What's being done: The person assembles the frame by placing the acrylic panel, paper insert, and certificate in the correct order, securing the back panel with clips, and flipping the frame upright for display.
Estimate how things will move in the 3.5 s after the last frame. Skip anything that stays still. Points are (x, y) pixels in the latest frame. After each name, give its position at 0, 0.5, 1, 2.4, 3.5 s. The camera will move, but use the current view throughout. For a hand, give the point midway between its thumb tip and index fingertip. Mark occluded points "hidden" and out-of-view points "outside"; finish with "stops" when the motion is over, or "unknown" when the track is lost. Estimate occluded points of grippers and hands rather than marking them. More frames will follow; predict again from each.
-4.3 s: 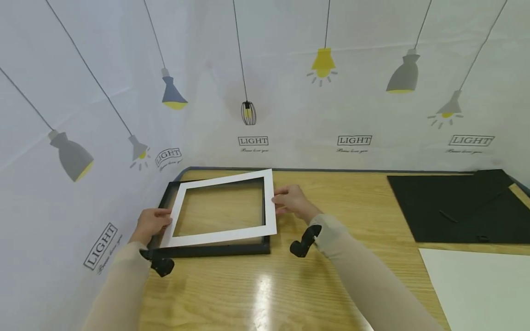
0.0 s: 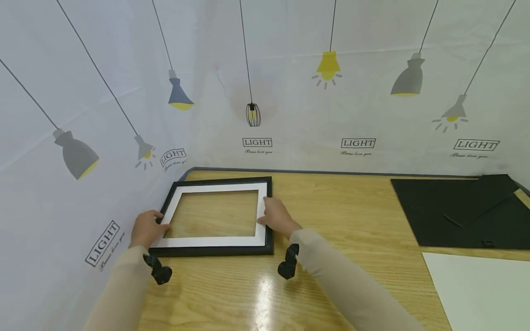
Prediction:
right hand: (261, 211) (262, 218) (253, 225) (263, 212) (346, 197)

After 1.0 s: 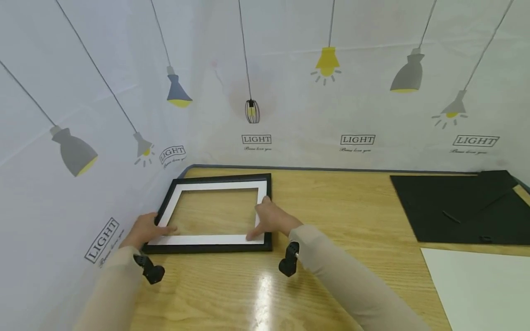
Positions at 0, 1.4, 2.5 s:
right hand: (253, 222) (262, 209) (345, 194)

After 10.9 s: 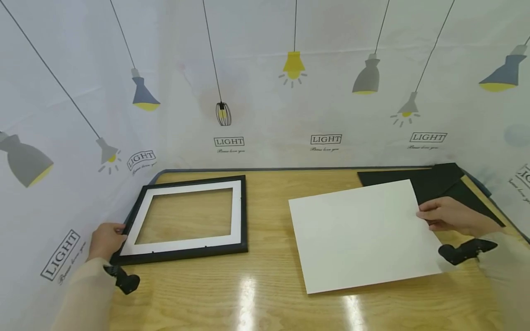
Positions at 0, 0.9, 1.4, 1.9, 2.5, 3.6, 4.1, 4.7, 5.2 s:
white paper sheet: (362, 236) (318, 223) (294, 219) (270, 214) (252, 210) (215, 213) (197, 215) (189, 215) (188, 215)
left hand: (132, 230) (131, 229) (137, 220) (173, 204) (198, 206) (164, 207) (150, 213) (142, 214) (142, 215)
right hand: (410, 210) (366, 204) (342, 198) (318, 195) (301, 192) (265, 194) (249, 195) (238, 194) (238, 194)

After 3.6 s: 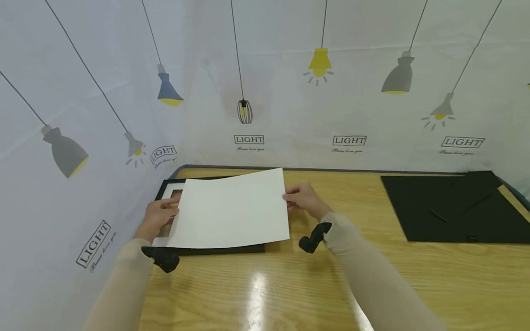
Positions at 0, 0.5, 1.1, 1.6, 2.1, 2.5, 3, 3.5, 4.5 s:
white paper sheet: (233, 211) (215, 211) (206, 210) stops
left hand: (184, 202) (170, 208) (163, 208) (162, 209) (159, 212) (157, 215) (152, 217) stops
right hand: (284, 194) (267, 194) (256, 192) (256, 193) (255, 194) (254, 196) (254, 193) (253, 199) (300, 190)

